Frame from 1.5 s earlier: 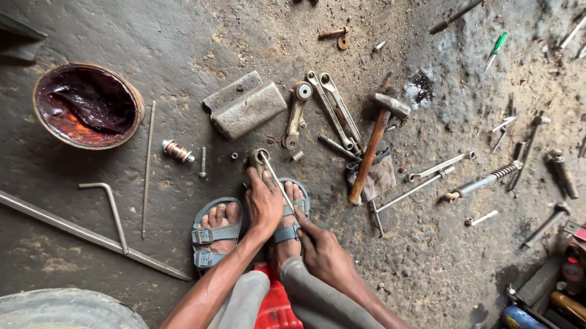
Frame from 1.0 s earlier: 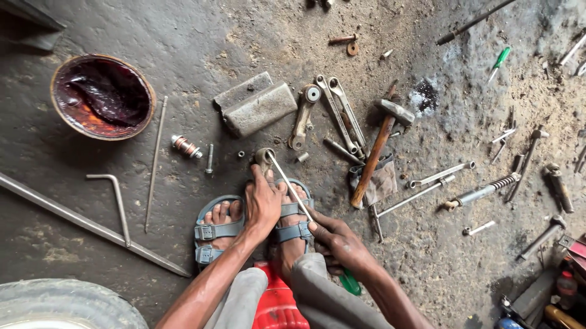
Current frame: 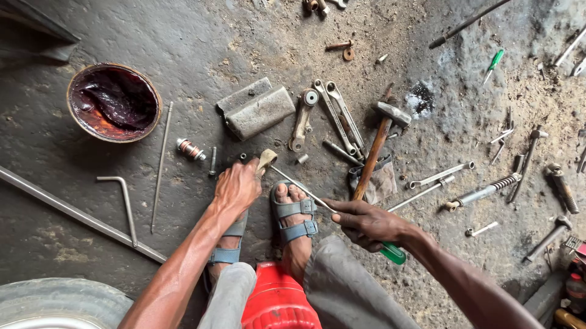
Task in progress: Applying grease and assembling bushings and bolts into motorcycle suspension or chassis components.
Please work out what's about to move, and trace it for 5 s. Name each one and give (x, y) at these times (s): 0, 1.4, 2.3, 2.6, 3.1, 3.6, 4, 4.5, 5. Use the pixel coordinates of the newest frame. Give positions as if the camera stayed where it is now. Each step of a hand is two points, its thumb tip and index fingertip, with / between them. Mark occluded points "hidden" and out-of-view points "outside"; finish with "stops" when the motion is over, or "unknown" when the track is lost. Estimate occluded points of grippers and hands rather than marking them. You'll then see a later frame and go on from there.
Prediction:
long green-handled screwdriver: (322, 203) (323, 198) (310, 210) (312, 211) (317, 215) (313, 218) (316, 208) (322, 194) (318, 214)
left hand: (253, 177)/(253, 165) (263, 173)/(258, 167) (271, 174)/(266, 174) (273, 173)/(266, 171) (274, 172)/(266, 162) (275, 168)/(265, 155) (274, 166)/(265, 157) (275, 168)/(266, 160) (278, 169)/(270, 163)
right hand: (335, 218)/(323, 202) (337, 214)/(324, 192) (318, 226)/(308, 208) (320, 227)/(309, 210) (324, 225)/(312, 206) (315, 226)/(303, 208) (321, 223)/(316, 197) (341, 223)/(329, 190) (322, 225)/(311, 205)

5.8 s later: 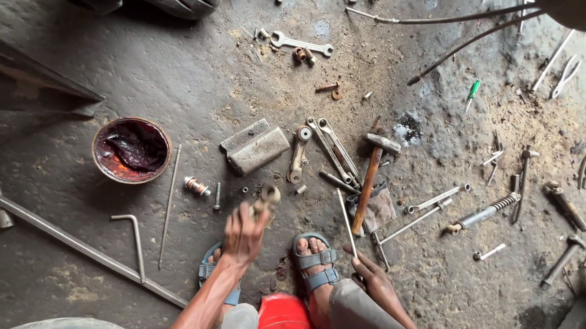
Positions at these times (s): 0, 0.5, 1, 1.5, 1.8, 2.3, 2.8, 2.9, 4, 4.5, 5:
metal suspension link arm: (264, 202) (256, 219) (254, 234) (188, 247) (190, 238) (166, 254) stops
long green-handled screwdriver: (352, 242) (348, 234) (336, 232) stops
thick steel pivot bolt: (197, 186) (197, 186) (197, 186) (178, 199) (199, 207) (227, 241) (234, 246) (235, 246) (225, 242) stops
left hand: (255, 211)/(262, 202) (265, 227)/(259, 224) (263, 243)/(254, 236) (201, 249)/(194, 251) (200, 244)/(188, 243) (224, 225)/(229, 236) (226, 228)/(230, 242) (226, 229)/(233, 243) (213, 226)/(223, 239) stops
right hand: (354, 258)/(345, 247) (350, 252)/(354, 239) (269, 232)/(273, 199) (206, 218)/(188, 187) (206, 216)/(206, 203) (237, 233)/(242, 242) (240, 245)/(251, 245) (243, 247)/(249, 246) (227, 248)/(232, 235) stops

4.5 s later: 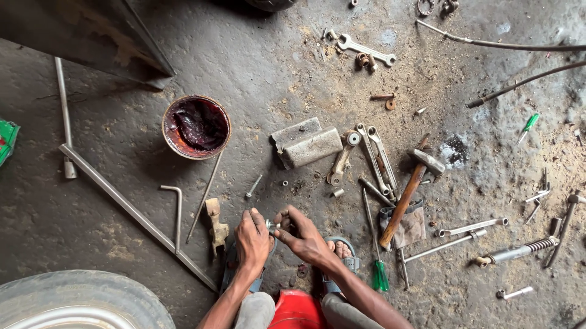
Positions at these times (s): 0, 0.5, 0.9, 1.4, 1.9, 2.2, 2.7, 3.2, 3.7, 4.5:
thick steel pivot bolt: (272, 226) (270, 224) (270, 224) (255, 214) (256, 211) (259, 211) (257, 208) (249, 192) (254, 178) (246, 173)
copper bushing: hidden hidden hidden hidden hidden hidden hidden (281, 203) (294, 202) hidden
copper bushing: hidden hidden hidden hidden hidden hidden hidden hidden (248, 193) (280, 193)
left hand: (256, 208)/(259, 221) (257, 208)/(261, 222) (260, 210)/(261, 225) (241, 204)/(246, 209) (245, 203)/(251, 211) (250, 204)/(252, 214) (243, 203)/(253, 213) (243, 194)/(245, 201) (257, 197)/(250, 187) (245, 191)/(241, 184)
right hand: (274, 231)/(280, 223) (270, 231)/(275, 222) (273, 225)/(278, 225) (275, 199)/(273, 190) (259, 225)/(253, 206) (261, 225)/(257, 207) (261, 220)/(259, 191) (276, 214)/(278, 199) (288, 204)/(291, 198) (284, 193)/(284, 193)

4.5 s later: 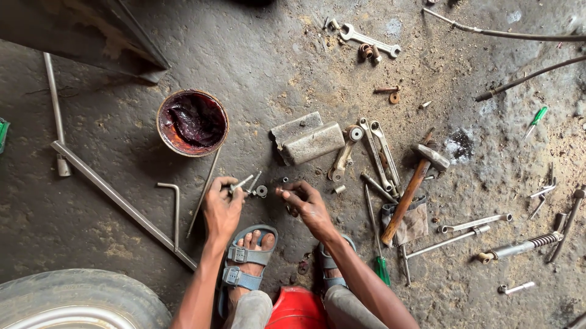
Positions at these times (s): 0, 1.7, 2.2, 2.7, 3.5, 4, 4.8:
metal suspension link arm: hidden (226, 264) (331, 269) (253, 259) (78, 323) (77, 288) (82, 282)
thick steel pivot bolt: (241, 185) (216, 172) stops
copper bushing: (279, 191) (288, 180) stops
left hand: (242, 190)/(239, 183) (233, 229)/(228, 218) (284, 192)/(292, 186) (268, 216)/(260, 207) (174, 242)/(188, 240) (175, 232)/(187, 218) (192, 242)/(204, 228)
right hand: (283, 193)/(284, 191) (463, 261)/(462, 252) unknown

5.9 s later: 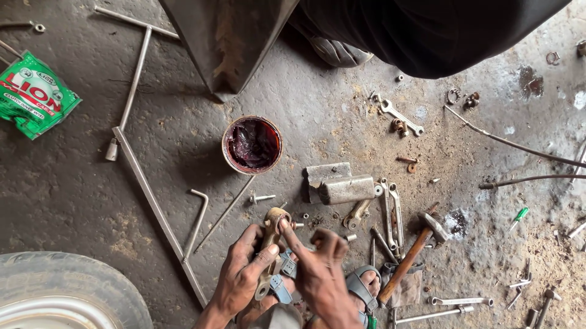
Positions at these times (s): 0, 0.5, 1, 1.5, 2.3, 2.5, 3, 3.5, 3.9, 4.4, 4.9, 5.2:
metal suspension link arm: (270, 245) (275, 243) (259, 231) (261, 249) (264, 249) (266, 250) (270, 246) (283, 240) (299, 230) (316, 215) (326, 212) (331, 209)
wooden-handled hammer: (412, 254) (412, 254) (412, 254) (412, 254) (412, 254) (412, 254) (412, 254) (412, 254) (412, 254) (414, 252) (425, 256) (433, 254)
copper bushing: hidden hidden hidden hidden (323, 236) (303, 236) (287, 232) (295, 235) (312, 227) (327, 204) (335, 202) (340, 199)
left hand: (274, 247)/(275, 247) (282, 248)/(277, 250) (264, 239)/(258, 246) (267, 245)/(270, 254) (266, 246)/(269, 256) (269, 249)/(269, 260) (277, 258)/(271, 261) (288, 247)/(281, 256) (311, 241)/(297, 237) (325, 213)/(322, 221) (333, 210)/(331, 218) (335, 207)/(335, 216)
right hand: (311, 260)/(287, 226) (306, 252)/(288, 224) (304, 287)/(296, 222) (314, 247)/(283, 220) (313, 244)/(331, 207) (297, 246)/(331, 211) (284, 247)/(329, 207) (298, 237)/(330, 198) (315, 228)/(341, 197) (399, 241)/(441, 243) (417, 273)/(448, 252) (422, 281)/(435, 264)

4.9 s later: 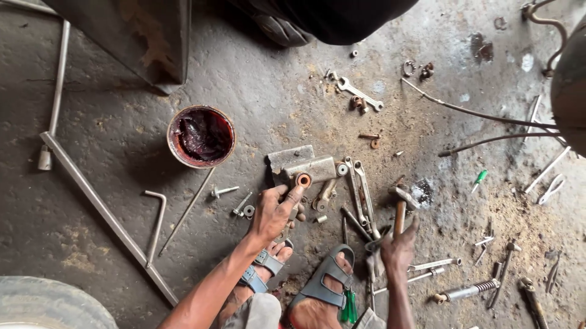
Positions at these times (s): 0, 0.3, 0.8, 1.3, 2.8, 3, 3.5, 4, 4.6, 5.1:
metal suspension link arm: (295, 192) (301, 188) (302, 188) (300, 185) (282, 211) (255, 223) (185, 253) (220, 243) (220, 232) (206, 239)
wooden-handled hammer: (399, 224) (404, 221) (335, 200) (330, 199) (379, 234) (385, 245) (358, 238) stops
copper bushing: (303, 181) (309, 177) (311, 177) hidden hidden hidden (187, 220) (218, 212) hidden hidden
copper bushing: hidden hidden hidden hidden hidden hidden (248, 209) (252, 225) (262, 224) (224, 239)
left hand: (301, 188)/(301, 197) (304, 186)/(306, 194) (302, 185)/(307, 197) (305, 182)/(304, 195) (285, 186)/(292, 197) (254, 205)/(259, 200) (191, 238)/(196, 229) (231, 235)/(223, 224) (235, 225)/(225, 214) (218, 227)/(218, 209)
right hand: (392, 241)/(418, 218) (393, 247)/(406, 230) (334, 235)/(351, 207) (327, 236)/(342, 208) (365, 247)/(388, 239) (365, 253)/(391, 245) (258, 224)/(258, 191) (247, 235)/(275, 193) (258, 230)/(286, 197) (223, 237)/(242, 188)

